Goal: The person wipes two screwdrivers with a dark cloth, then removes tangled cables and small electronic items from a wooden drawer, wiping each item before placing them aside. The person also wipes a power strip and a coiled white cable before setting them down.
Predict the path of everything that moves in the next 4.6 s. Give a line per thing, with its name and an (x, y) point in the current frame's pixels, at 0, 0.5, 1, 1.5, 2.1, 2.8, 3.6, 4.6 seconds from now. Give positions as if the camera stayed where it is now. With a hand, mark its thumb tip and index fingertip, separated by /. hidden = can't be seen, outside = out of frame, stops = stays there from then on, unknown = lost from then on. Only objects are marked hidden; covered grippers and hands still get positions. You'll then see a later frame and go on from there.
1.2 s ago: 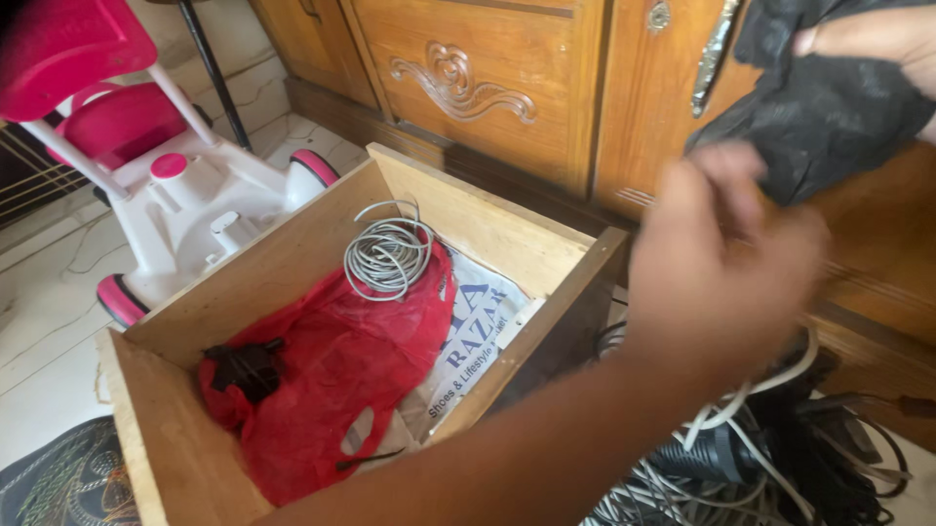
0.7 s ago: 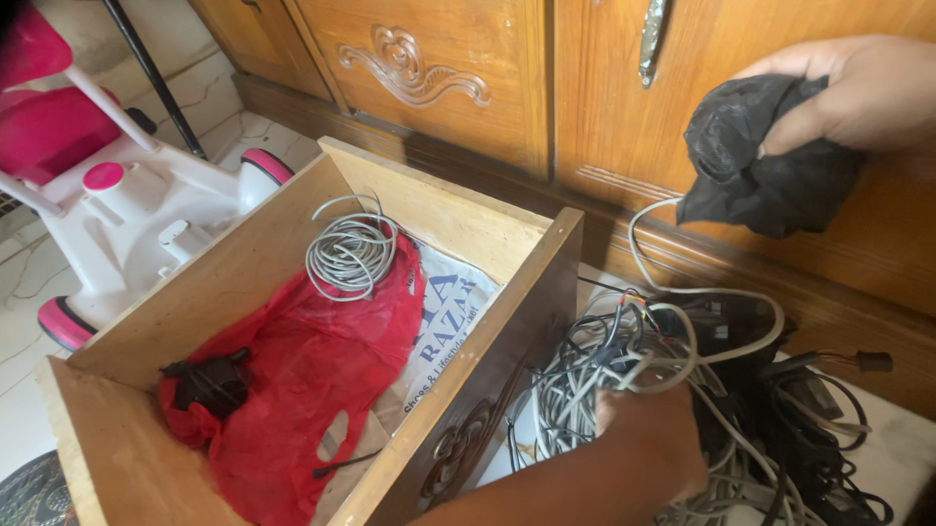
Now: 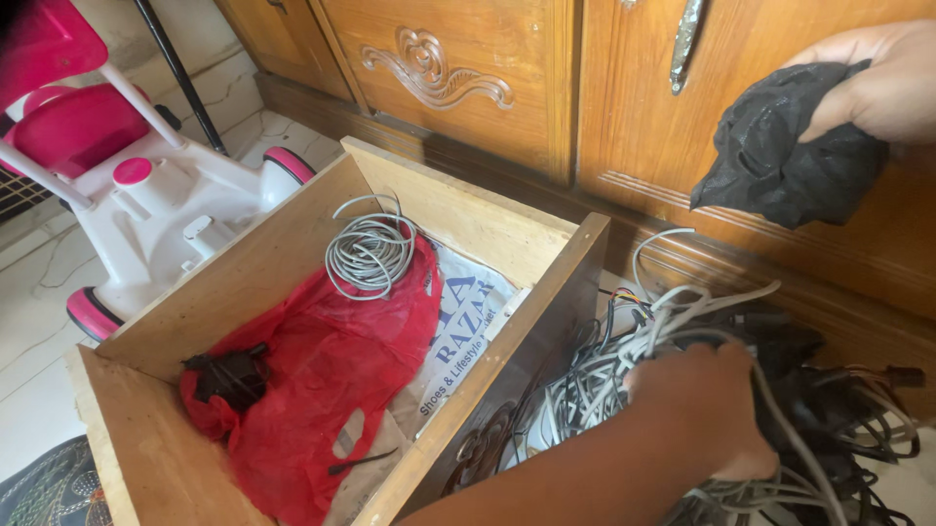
dark cloth: (793, 146) (808, 155) (847, 233) (857, 355) (895, 336) stops
tangled bundle of grey cables: (651, 383) (675, 420) (688, 431) (679, 436) (662, 431) (670, 439) (661, 425) (664, 448)
left hand: (758, 461)/(723, 364) (685, 482)/(669, 395) (679, 423)/(688, 393) (600, 391)/(552, 381) (628, 444)/(563, 406) (623, 435)/(586, 438) (645, 436)/(600, 433) (639, 427)/(549, 414)
right hand: (802, 132)/(775, 94) (808, 139)/(784, 105) (826, 221)/(815, 204) (836, 334)/(826, 309) (713, 460)/(698, 404) (725, 461)/(716, 407) (653, 395)/(641, 372) (736, 497)/(681, 399)

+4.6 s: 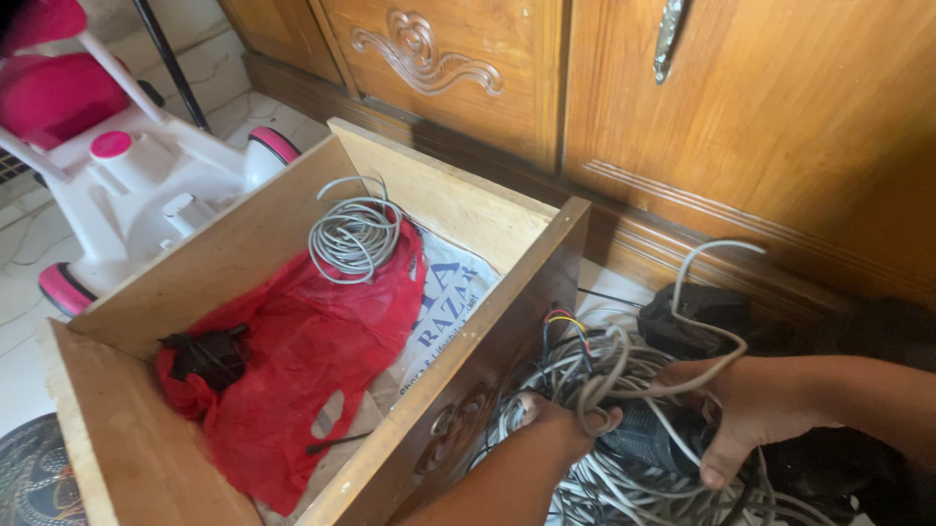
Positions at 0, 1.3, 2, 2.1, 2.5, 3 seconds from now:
tangled bundle of grey cables: (643, 435) (713, 356) (724, 382) (715, 393) (682, 410) (651, 424)
left hand: (621, 416)/(534, 401) (687, 355)/(618, 332) (721, 413)/(617, 344) (702, 432)/(603, 354) (656, 443)/(578, 376) (727, 456)/(661, 399)
right hand: (709, 483)/(662, 390) (770, 326)/(737, 283) (665, 268)/(678, 250) (663, 280)/(680, 263) (734, 216)/(713, 189) (748, 142)/(733, 136)

